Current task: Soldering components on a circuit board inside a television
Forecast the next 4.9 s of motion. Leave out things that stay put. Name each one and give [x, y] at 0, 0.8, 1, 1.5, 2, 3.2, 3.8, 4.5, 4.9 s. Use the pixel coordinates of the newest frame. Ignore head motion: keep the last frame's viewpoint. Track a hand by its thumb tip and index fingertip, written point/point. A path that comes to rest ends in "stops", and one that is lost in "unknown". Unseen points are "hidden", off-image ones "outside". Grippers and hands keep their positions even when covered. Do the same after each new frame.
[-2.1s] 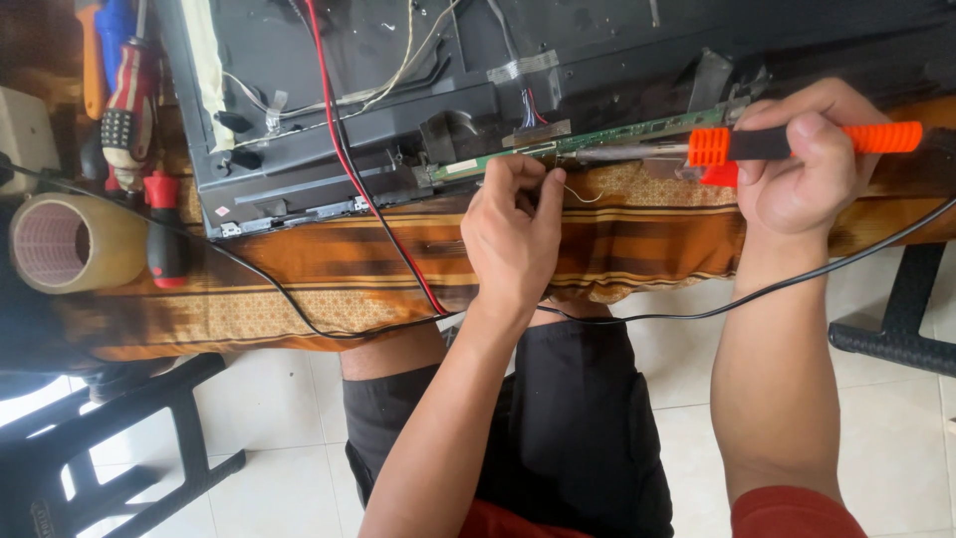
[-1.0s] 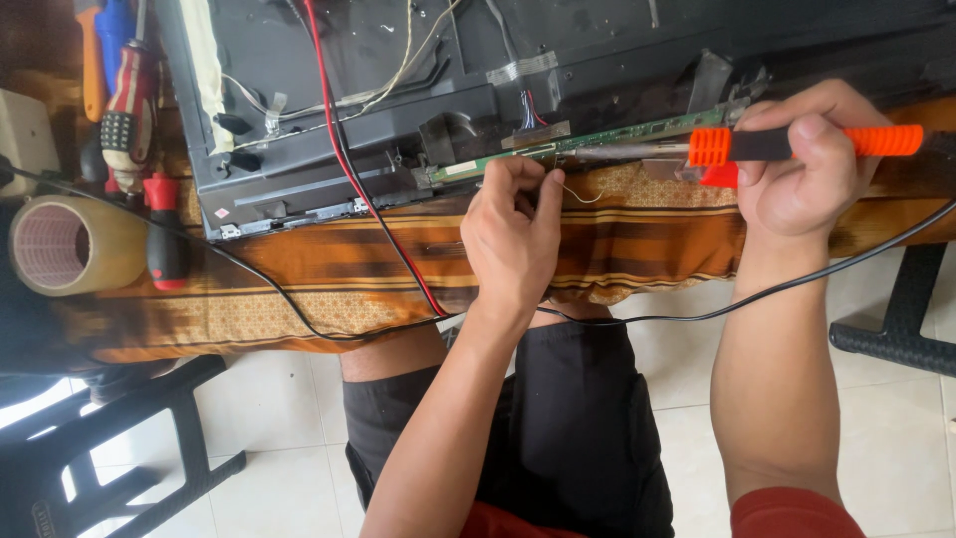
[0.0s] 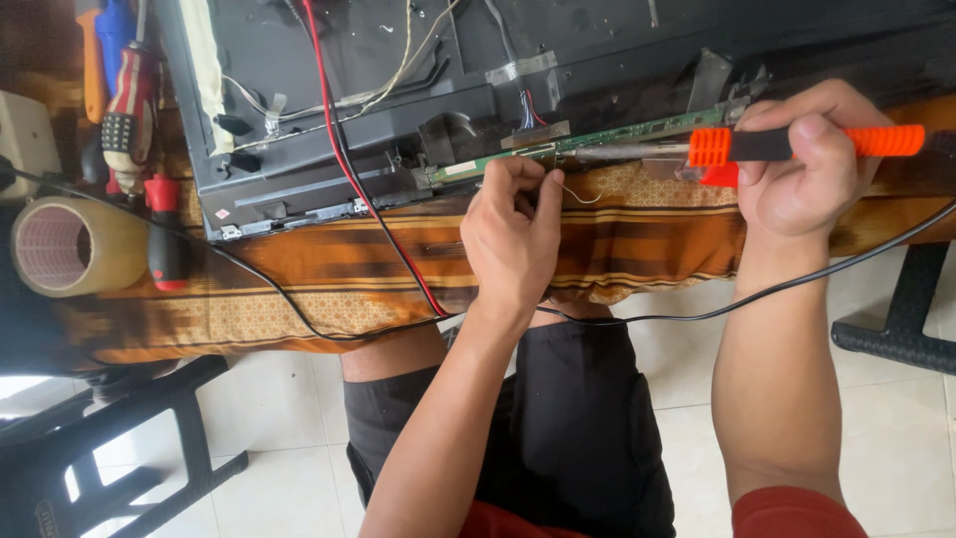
left hand: [554, 177]/[537, 180] [555, 177]/[536, 181] [555, 176]/[536, 180] [554, 177]/[536, 183] [553, 178]/[534, 179] [541, 184]/[531, 165] stops

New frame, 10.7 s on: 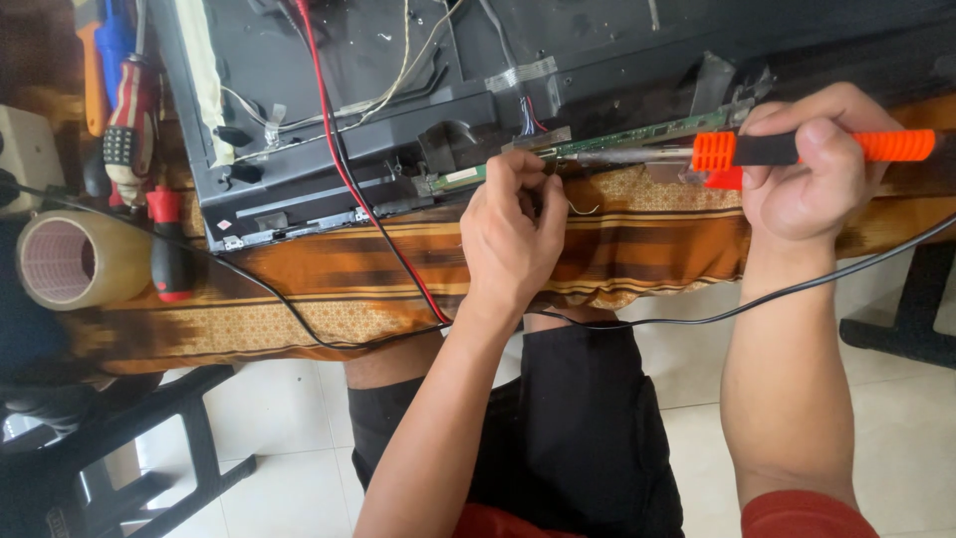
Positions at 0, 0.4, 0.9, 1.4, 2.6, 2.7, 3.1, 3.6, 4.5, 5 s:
short thin white wire: [577, 211] [576, 211] [568, 211] [568, 211] [570, 214] [570, 213] [568, 215] [557, 207] stops

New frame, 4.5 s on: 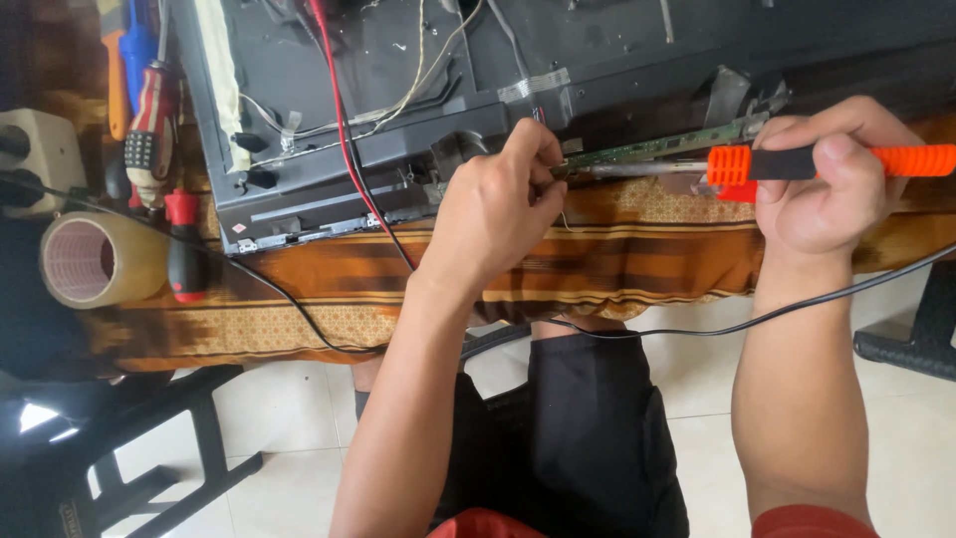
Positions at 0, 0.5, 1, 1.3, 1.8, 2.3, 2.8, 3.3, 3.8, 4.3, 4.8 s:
orange and black soldering iron: [748, 164] [745, 166] [745, 165] [746, 165] [745, 166] [744, 166] [746, 164] [743, 166] [753, 164] [796, 137] [163, 127]
left hand: [550, 192]/[547, 161] [549, 192]/[546, 162] [549, 190]/[546, 162] [548, 192]/[545, 164] [548, 192]/[545, 164] [551, 191]/[546, 164] [552, 189]/[545, 164] [551, 190]/[547, 164] [551, 189]/[546, 164] [534, 247]/[507, 185] [205, 274]/[178, 260]
right hand: [827, 147]/[784, 155] [821, 149]/[783, 152] [823, 148]/[783, 155] [822, 149]/[781, 155] [820, 145]/[780, 155] [817, 150]/[781, 155] [820, 148]/[782, 151] [818, 149]/[780, 152] [832, 144]/[789, 156] [881, 118]/[820, 131] [232, 206]/[160, 127]

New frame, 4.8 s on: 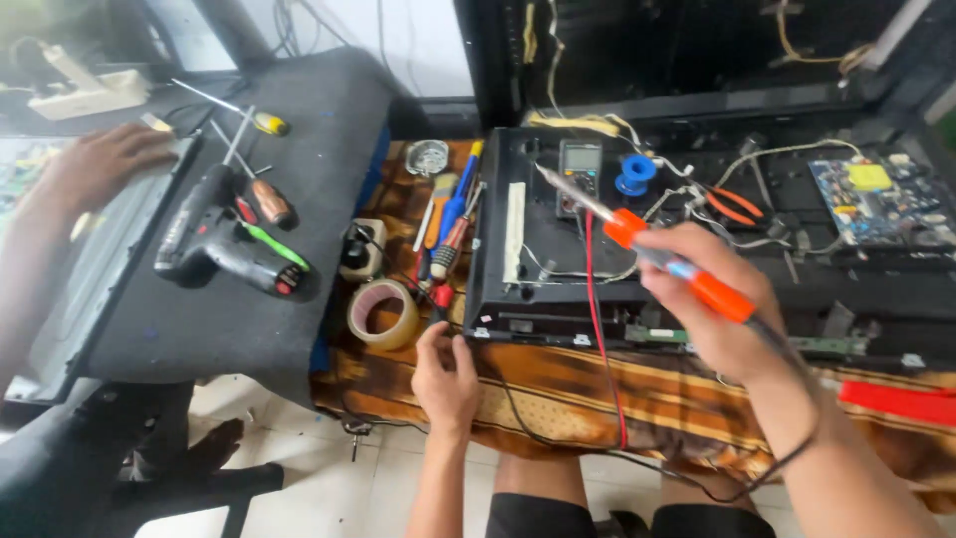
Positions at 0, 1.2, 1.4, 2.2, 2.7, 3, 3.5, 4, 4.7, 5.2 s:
orange and black soldering iron: [645, 244] [427, 185] stops
red utility knife: [861, 371] [861, 371] [861, 371] [853, 378] [830, 364] [831, 361] [826, 364] [834, 366] [847, 376] [849, 397]
left hand: [455, 340]/[443, 326] [449, 345]/[446, 335] [443, 343]/[439, 330] [721, 351]/[715, 345] [725, 350]/[717, 348] [725, 350]/[718, 346] [724, 349]/[719, 347] [722, 351]/[718, 351] [727, 351]/[725, 350] [485, 197]/[485, 201]
right hand: [651, 279]/[641, 243] [715, 358]/[708, 347] [814, 376]/[813, 350] [763, 366]/[751, 348] [763, 360]/[754, 350] [761, 359]/[752, 346] [760, 364]/[746, 350] [756, 358]/[750, 349] [760, 367]/[759, 362] [766, 371]/[764, 370]

